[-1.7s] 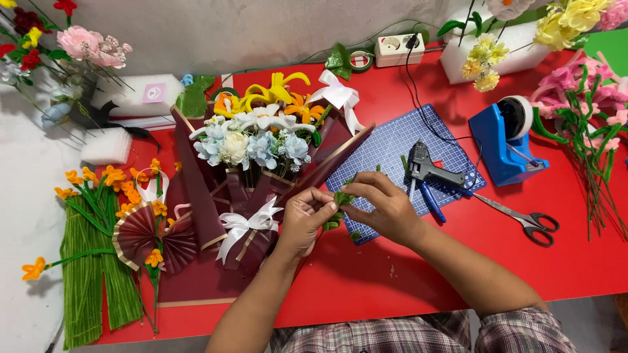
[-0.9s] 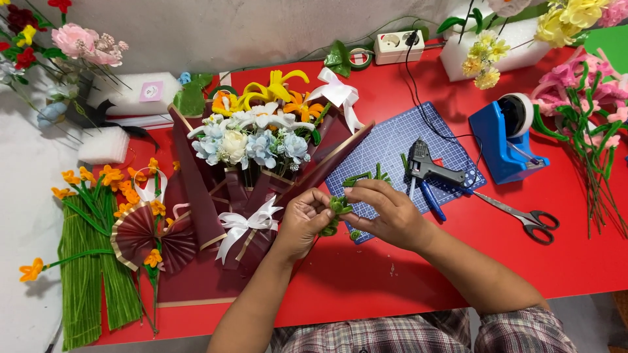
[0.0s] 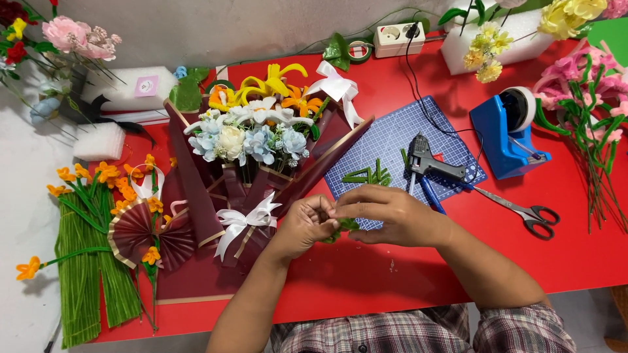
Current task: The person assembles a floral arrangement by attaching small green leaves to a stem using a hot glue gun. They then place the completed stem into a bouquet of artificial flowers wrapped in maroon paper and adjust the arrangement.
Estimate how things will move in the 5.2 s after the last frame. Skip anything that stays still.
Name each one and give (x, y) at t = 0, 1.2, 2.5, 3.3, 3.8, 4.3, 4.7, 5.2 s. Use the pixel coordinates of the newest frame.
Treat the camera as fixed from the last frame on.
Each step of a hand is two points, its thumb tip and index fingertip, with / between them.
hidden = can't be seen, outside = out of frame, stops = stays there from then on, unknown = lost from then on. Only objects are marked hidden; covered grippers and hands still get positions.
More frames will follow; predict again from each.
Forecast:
wire stem with green pipe-cleaner leaves: (338, 227) (341, 219) (333, 216) (333, 216) (331, 221) (318, 196) (324, 193) (327, 193)
left hand: (341, 225)/(335, 218) (343, 219)/(342, 204) (336, 216)/(328, 214) (333, 215)/(324, 212) (335, 221)/(315, 216) (309, 184)/(312, 184) (326, 203)/(318, 185) (328, 203)/(311, 184)
right hand: (348, 233)/(332, 216) (348, 220)/(339, 205) (340, 208)/(344, 212) (343, 207)/(345, 211) (342, 217)/(344, 215) (338, 193)/(333, 185) (335, 194)/(326, 192) (331, 199)/(331, 198)

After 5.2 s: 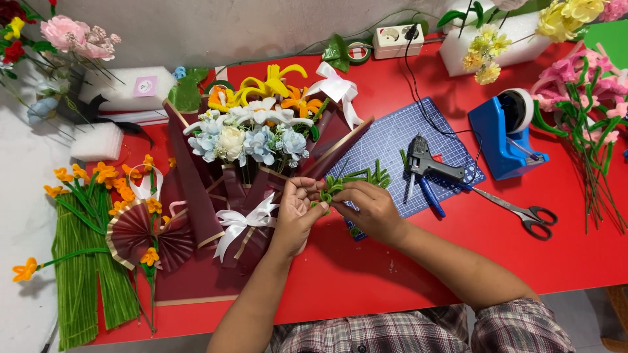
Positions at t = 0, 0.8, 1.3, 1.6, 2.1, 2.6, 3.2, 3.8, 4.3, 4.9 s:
wire stem with green pipe-cleaner leaves: (327, 193) (323, 192) (331, 194) (329, 196) (329, 193) (337, 184) (326, 177) (335, 173) stops
left hand: (327, 204)/(311, 184) (315, 196)/(309, 181) (322, 201)/(313, 186) (320, 200)/(317, 185) (311, 186)/(319, 183) (328, 200)/(328, 184) (317, 187)/(321, 172) (327, 190)/(326, 183) (329, 193)/(328, 190) (328, 192)/(324, 189)
right hand: (331, 199)/(331, 198) (335, 198)/(335, 191) (335, 202)/(339, 205) (334, 206)/(335, 199) (336, 194)/(336, 191) (343, 187)/(344, 188) (346, 187)/(347, 176) (339, 188)/(337, 182) (340, 190)/(339, 192) (337, 187)/(338, 182)

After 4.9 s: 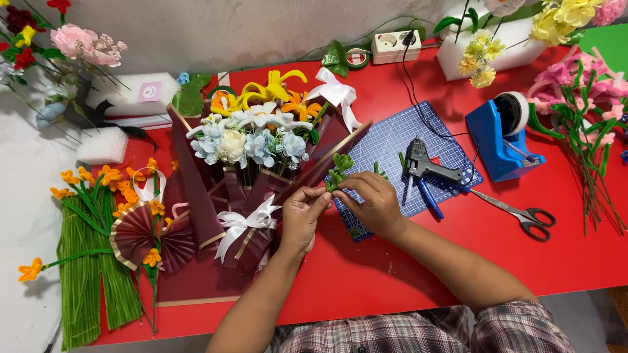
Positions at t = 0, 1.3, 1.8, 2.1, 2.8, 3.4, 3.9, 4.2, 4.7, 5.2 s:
wire stem with green pipe-cleaner leaves: (337, 176) (336, 178) (343, 183) (330, 175) (342, 181) (325, 178) (312, 161) (324, 162) (329, 161) (337, 165)
black hot glue gun: (426, 165) (426, 165) (426, 165) (426, 165) (426, 165) (426, 165) (413, 159) (419, 162) (410, 172) (365, 204)
left hand: (328, 194)/(323, 191) (330, 196)/(324, 194) (332, 201)/(329, 205) (326, 191)/(327, 198) (331, 200)/(332, 205) (319, 193)/(320, 202) (311, 186)/(309, 181) (321, 192)/(318, 182) (325, 194)/(313, 189) (331, 198)/(318, 191)
right hand: (337, 188)/(337, 183) (339, 188)/(337, 188) (342, 200)/(347, 207) (344, 191)/(341, 189) (340, 199)/(343, 201) (346, 196)/(344, 189) (419, 170)/(413, 139) (434, 183)/(437, 149) (403, 183)/(408, 174) (363, 211)/(367, 195)

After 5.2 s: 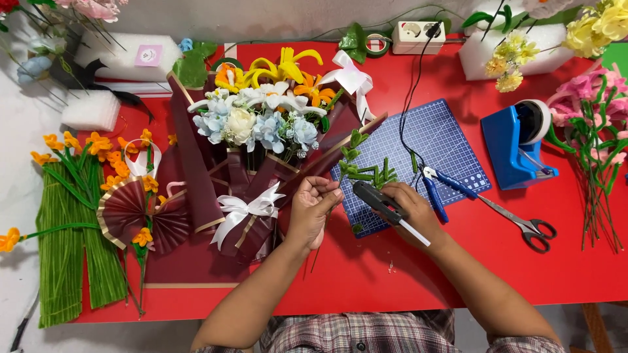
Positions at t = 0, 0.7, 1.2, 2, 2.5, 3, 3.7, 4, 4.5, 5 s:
black hot glue gun: (377, 201) (372, 201) (373, 200) (376, 200) (377, 200) (378, 201) (379, 202) (379, 201) (412, 172) (440, 158)
left hand: (340, 191)/(326, 183) (342, 195)/(331, 188) (340, 193)/(331, 186) (340, 192)/(333, 186) (340, 193)/(335, 186) (340, 193)/(338, 186) (339, 193)/(339, 187) (339, 194)/(340, 187) (334, 190)/(331, 183) (328, 183)/(324, 187)
right hand: (372, 208)/(378, 192) (373, 207)/(379, 195) (376, 206)/(380, 194) (373, 208)/(382, 195) (371, 205)/(382, 196) (373, 204)/(382, 197) (374, 204)/(383, 197) (374, 204)/(384, 197) (406, 179)/(416, 172) (447, 175)/(452, 154)

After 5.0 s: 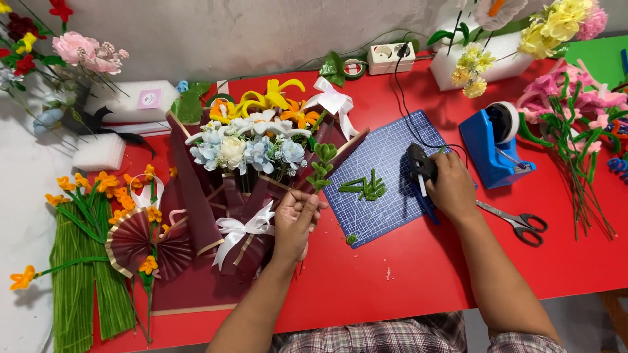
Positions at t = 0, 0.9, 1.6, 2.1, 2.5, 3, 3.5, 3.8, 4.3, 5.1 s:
wire stem with green pipe-cleaner leaves: (321, 169) (353, 193) (358, 194) (362, 196) stops
black hot glue gun: (420, 164) (428, 166) (436, 185) (416, 196) stops
left hand: (315, 196)/(312, 200) (332, 214)/(329, 205) (343, 218)/(343, 216) (344, 219)/(342, 220) (344, 221)/(340, 222) (345, 221)/(341, 222) (344, 219)/(342, 220) stops
right hand: (431, 179)/(432, 159) (416, 175)/(429, 170) (423, 192)/(427, 186) (404, 203)/(413, 200) stops

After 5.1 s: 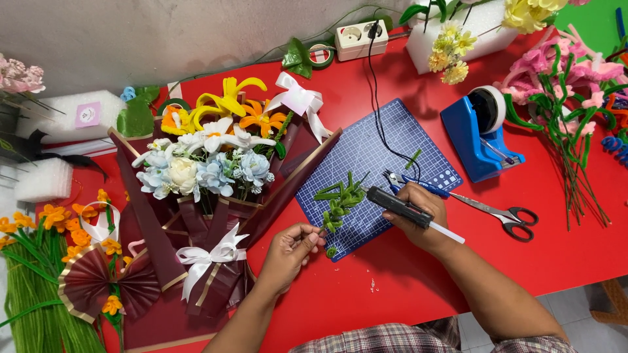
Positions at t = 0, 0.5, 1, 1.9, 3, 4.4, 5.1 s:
wire stem with green pipe-cleaner leaves: (337, 211) (336, 210) (336, 210) (337, 210) (300, 187) (273, 191) (278, 179)
black hot glue gun: (397, 207) (398, 207) (398, 206) (397, 206) (427, 160) (426, 179) (426, 179)
small green pipe-cleaner piece: hidden hidden hidden hidden hidden (351, 183) (318, 222)
left hand: (316, 236)/(321, 233) (315, 235)/(321, 236) (315, 235)/(322, 235) (318, 237)/(324, 240) (289, 217)/(300, 214) (282, 220)/(286, 216) (311, 218)/(305, 207)
right hand: (382, 214)/(396, 211) (382, 213)/(396, 210) (382, 212)/(396, 210) (382, 213)/(397, 209) (405, 181)/(434, 146) (362, 184)/(354, 177) (323, 229)/(316, 223)

